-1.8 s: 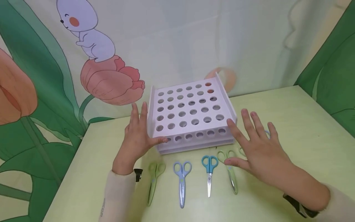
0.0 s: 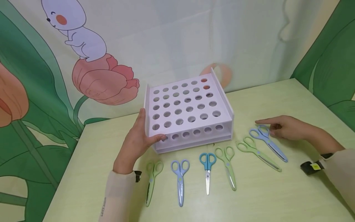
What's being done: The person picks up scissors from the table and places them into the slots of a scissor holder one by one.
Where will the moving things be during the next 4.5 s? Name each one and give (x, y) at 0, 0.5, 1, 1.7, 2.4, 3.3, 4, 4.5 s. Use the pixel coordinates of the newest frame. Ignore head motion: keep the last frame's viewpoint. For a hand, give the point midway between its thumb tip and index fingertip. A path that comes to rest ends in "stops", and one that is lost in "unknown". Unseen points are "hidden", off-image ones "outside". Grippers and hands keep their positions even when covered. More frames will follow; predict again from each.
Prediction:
light blue scissors: (268, 141) (267, 142) (268, 141) (272, 129) (266, 118) (245, 99) (220, 102) (216, 110)
right hand: (257, 127) (257, 129) (263, 131) (275, 122) (265, 104) (250, 86) (225, 93) (216, 103)

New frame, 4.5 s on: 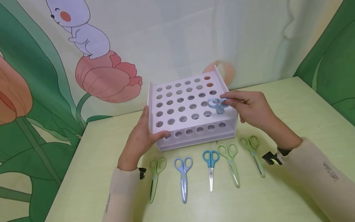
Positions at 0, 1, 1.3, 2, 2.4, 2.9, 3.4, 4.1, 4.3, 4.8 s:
light green scissors: (254, 154) (254, 154) (254, 154) (254, 154) (254, 154) (254, 154) (256, 154) (261, 145) (262, 143) (262, 131)
right hand: (220, 101) (220, 102) (231, 93) (251, 119) (246, 133) (246, 139) (248, 141) (261, 132) (261, 129) (262, 117)

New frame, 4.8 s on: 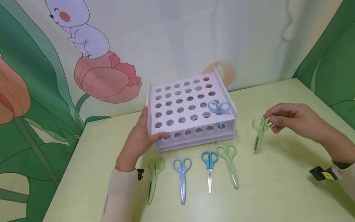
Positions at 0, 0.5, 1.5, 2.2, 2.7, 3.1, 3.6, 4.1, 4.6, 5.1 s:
light green scissors: (260, 133) (256, 116) (194, 105) (192, 113) (192, 116) stops
right hand: (260, 119) (261, 106) (199, 97) (193, 106) (193, 112) (197, 110) (207, 117) (220, 134) (224, 138) (224, 148)

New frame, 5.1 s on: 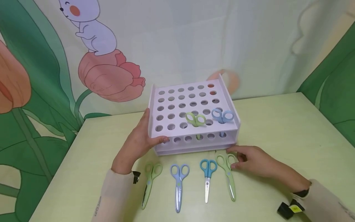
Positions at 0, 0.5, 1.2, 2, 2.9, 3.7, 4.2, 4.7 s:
light green scissors: (229, 173) (228, 178) (227, 168) (225, 161) (217, 146) (199, 126) (187, 119) (175, 108)
right hand: (224, 156) (227, 163) (227, 152) (226, 141) (222, 130) (211, 113) (202, 106) (190, 101)

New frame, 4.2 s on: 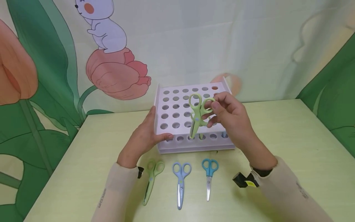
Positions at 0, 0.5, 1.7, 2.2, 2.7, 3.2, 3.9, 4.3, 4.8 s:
light green scissors: (197, 117) (186, 105) (178, 114) (177, 114) (176, 116) (175, 118) stops
right hand: (209, 106) (198, 100) (186, 110) (184, 112) (182, 115) (180, 117) (177, 118) (178, 116) (185, 125)

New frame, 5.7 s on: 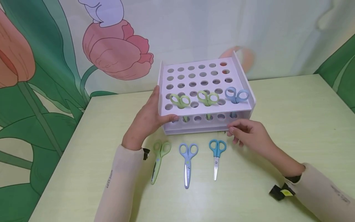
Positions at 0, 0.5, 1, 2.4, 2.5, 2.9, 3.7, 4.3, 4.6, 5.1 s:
teal scissors with bare metal blades: (216, 158) (216, 158) (217, 161) (233, 138) (237, 132) (253, 105) (252, 66) (242, 78) (239, 80) (236, 85)
right hand: (224, 129) (217, 141) (217, 148) (233, 121) (238, 118) (254, 90) (257, 61) (243, 72) (241, 76) (237, 81)

